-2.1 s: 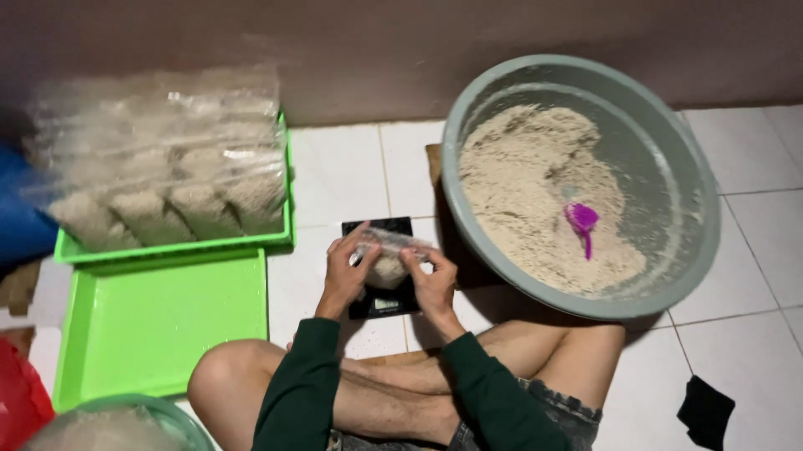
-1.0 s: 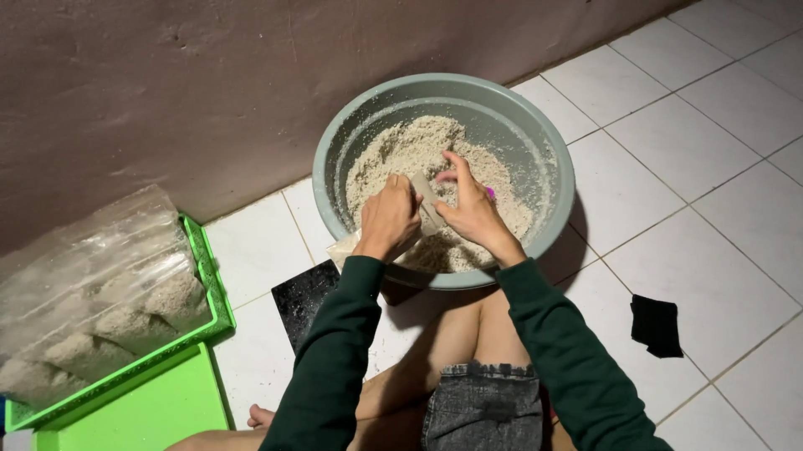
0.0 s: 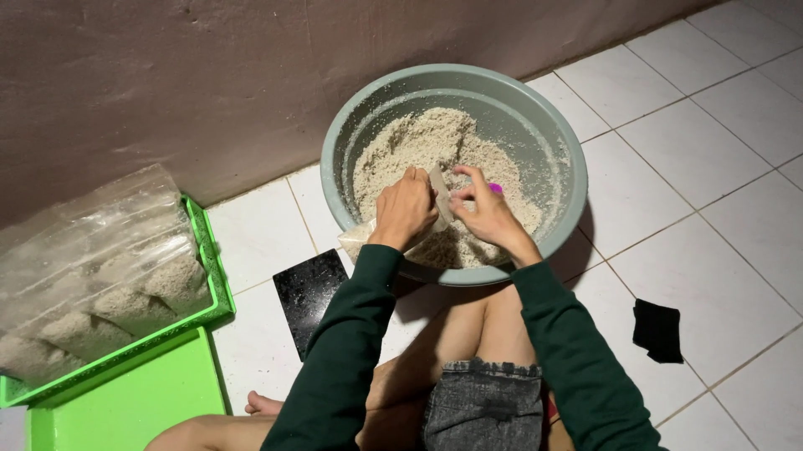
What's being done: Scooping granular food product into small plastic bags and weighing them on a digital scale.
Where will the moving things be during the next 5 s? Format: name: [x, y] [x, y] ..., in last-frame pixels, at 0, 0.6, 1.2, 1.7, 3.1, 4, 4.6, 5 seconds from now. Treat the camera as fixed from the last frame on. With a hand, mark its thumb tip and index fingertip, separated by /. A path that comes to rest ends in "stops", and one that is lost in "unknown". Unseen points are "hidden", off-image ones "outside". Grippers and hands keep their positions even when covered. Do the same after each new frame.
clear plastic bag filled with grains: [404, 214] [403, 217] [379, 221] [261, 333] outside [1, 435] stops
clear plastic zip bag: hidden hidden hidden hidden hidden outside outside [252, 336]
left hand: [432, 197]/[419, 190] [432, 199]/[419, 192] [367, 199]/[358, 204] [257, 323]/[253, 323] [55, 430]/outside outside outside [274, 376]/[209, 309]
right hand: [452, 210]/[454, 173] [449, 215]/[449, 161] [432, 220]/[433, 189] [291, 313]/[286, 309] [366, 359]/[359, 343] [362, 353]/[353, 340] [339, 382]/[331, 372] [343, 391]/[323, 356]

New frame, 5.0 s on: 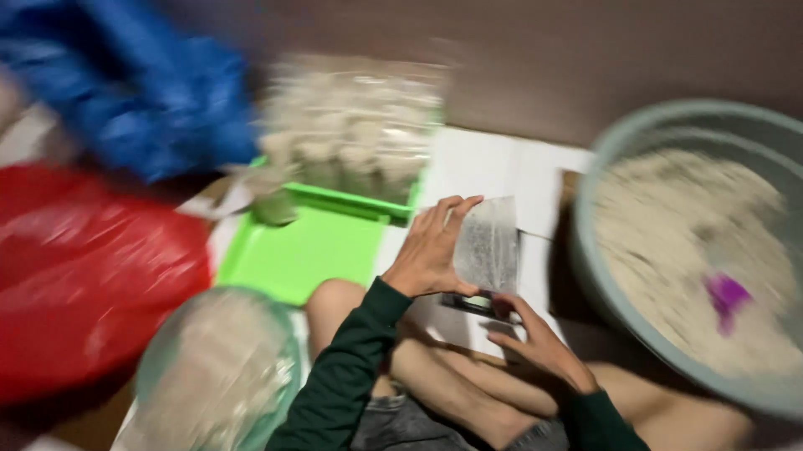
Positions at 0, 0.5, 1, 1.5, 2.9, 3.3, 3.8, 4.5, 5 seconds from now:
clear plastic zip bag: [486, 244] [531, 290] [525, 278] [530, 295] [529, 275] [540, 276] [540, 267] [534, 262] [527, 265]
left hand: [471, 287]/[479, 199] [530, 343]/[548, 246] [539, 313]/[545, 242] [535, 316]/[548, 268] [501, 234]/[507, 241] [501, 238]/[514, 244] [501, 246]/[508, 252] [499, 241]/[510, 248] [496, 242]/[503, 248]
right hand: [491, 339]/[492, 298] [507, 338]/[548, 262] [503, 331]/[543, 262] [510, 328]/[552, 264] [504, 297]/[559, 225] [508, 289]/[565, 226] [512, 282]/[577, 218] [503, 279]/[562, 214] [498, 282]/[543, 216]

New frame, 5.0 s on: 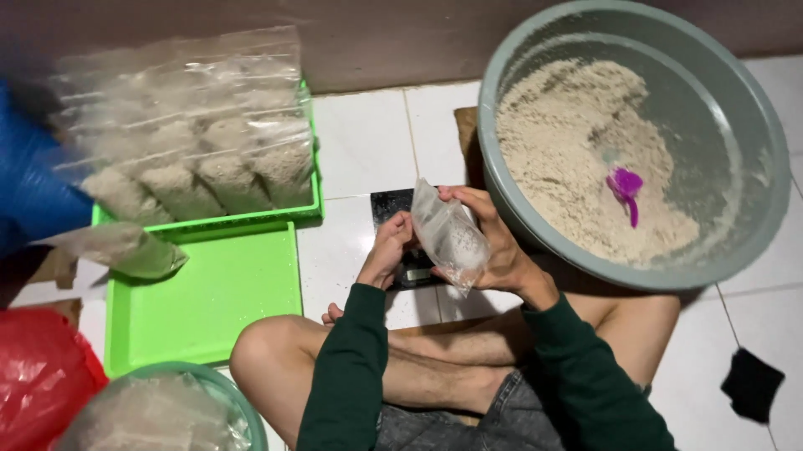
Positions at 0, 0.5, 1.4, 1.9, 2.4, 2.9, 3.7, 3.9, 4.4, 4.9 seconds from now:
clear plastic zip bag: [449, 237] [445, 251] [454, 238] [452, 239] [437, 232] [427, 239] [416, 238] [458, 219] [571, 197] [518, 201]
left hand: [410, 219]/[419, 224] [397, 206]/[412, 203] [409, 217]/[424, 218] [408, 213]/[414, 222] [449, 289]/[422, 185] [445, 270]/[422, 193] [448, 263]/[414, 196] [488, 257]/[455, 171] [592, 249]/[583, 141] [554, 253]/[529, 140]
right hand: [431, 271]/[451, 192] [431, 283]/[444, 205] [439, 272]/[465, 196] [435, 274]/[462, 198] [427, 261]/[449, 186] [425, 292]/[431, 221] [421, 294]/[429, 218] [450, 256]/[454, 194] [493, 238]/[479, 182] [497, 249]/[503, 200]

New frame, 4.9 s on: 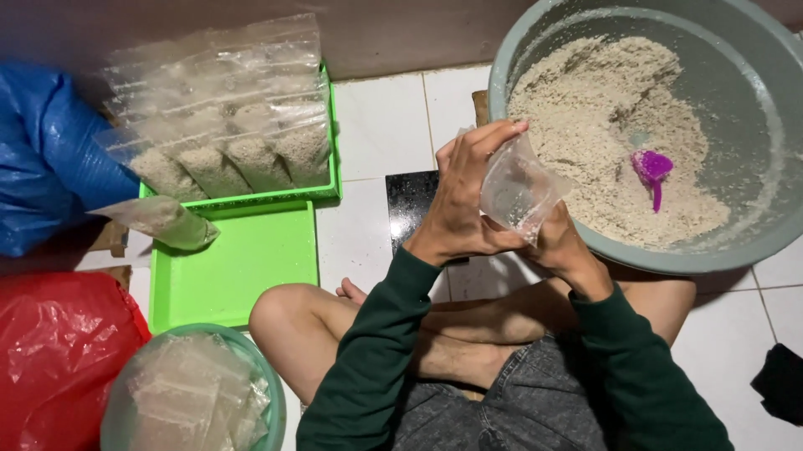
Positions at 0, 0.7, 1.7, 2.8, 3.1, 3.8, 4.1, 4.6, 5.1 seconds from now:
clear plastic zip bag: [518, 188] [505, 203] [589, 173] [585, 167] [578, 160] [585, 160] stops
purple plastic scoop: [654, 173] [654, 173] [650, 173] [653, 201] [645, 203] [690, 138] [679, 138] [672, 143] [658, 145]
left hand: [545, 238]/[520, 125] [527, 249]/[516, 145] [625, 215]/[600, 121] [606, 215]/[581, 114] [613, 202]/[578, 112] [606, 207]/[573, 108] [598, 203]/[573, 112] stops
right hand: [502, 237]/[508, 188] [491, 245]/[499, 176] [632, 194]/[649, 200] [691, 209]/[692, 223] [670, 210]/[674, 225] [752, 173]/[730, 175] [726, 170]/[724, 168] [716, 176]/[721, 177] [707, 179]/[710, 173]

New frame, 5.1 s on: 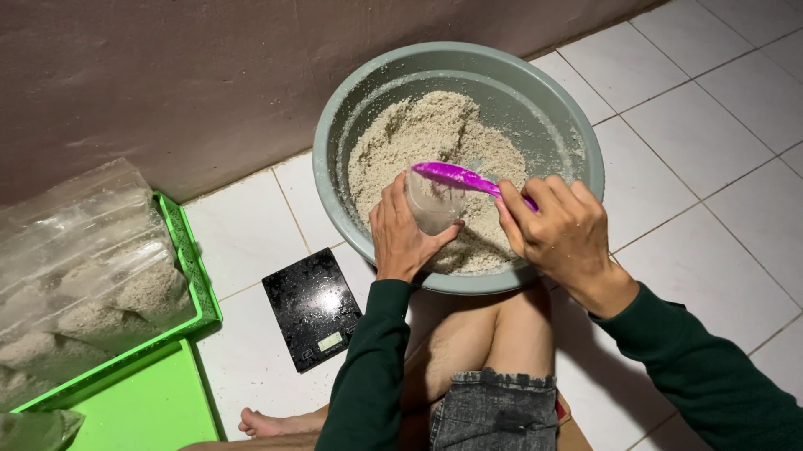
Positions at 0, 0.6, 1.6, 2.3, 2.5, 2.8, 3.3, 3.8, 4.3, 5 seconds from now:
purple plastic scoop: [464, 179] [533, 193] [515, 179] [478, 164] [474, 166] [468, 171] [463, 176] [483, 144] [504, 204] [508, 196]
right hand: [504, 195]/[507, 189] [560, 188]/[563, 196] [549, 188]/[548, 201] [507, 174]/[508, 171] [500, 181]/[504, 176] [498, 185]/[504, 181] [497, 187]/[504, 184] [524, 162]/[531, 159] [526, 204]/[529, 210] [545, 203]/[546, 209]

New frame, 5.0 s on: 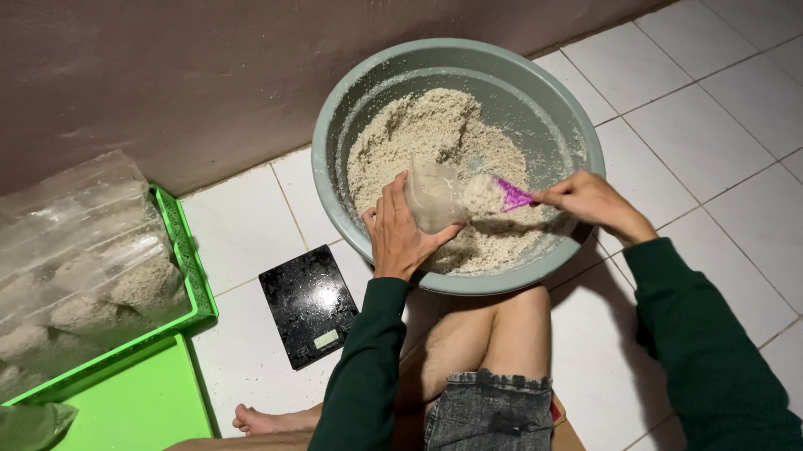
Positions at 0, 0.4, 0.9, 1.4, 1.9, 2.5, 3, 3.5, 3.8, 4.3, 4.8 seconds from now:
purple plastic scoop: [508, 195] [504, 159] [479, 172] [468, 175] [466, 177] [515, 195] [500, 209] [512, 165] [492, 159] [481, 171] [470, 179]
right hand: [545, 203]/[546, 209] [538, 171]/[537, 176] [511, 184]/[512, 176] [504, 187]/[507, 183] [508, 189]/[512, 188] [537, 187]/[541, 196] [529, 206]/[530, 216] [546, 180]/[545, 186] [537, 170]/[529, 175] [516, 185]/[518, 181] [509, 192]/[514, 189]

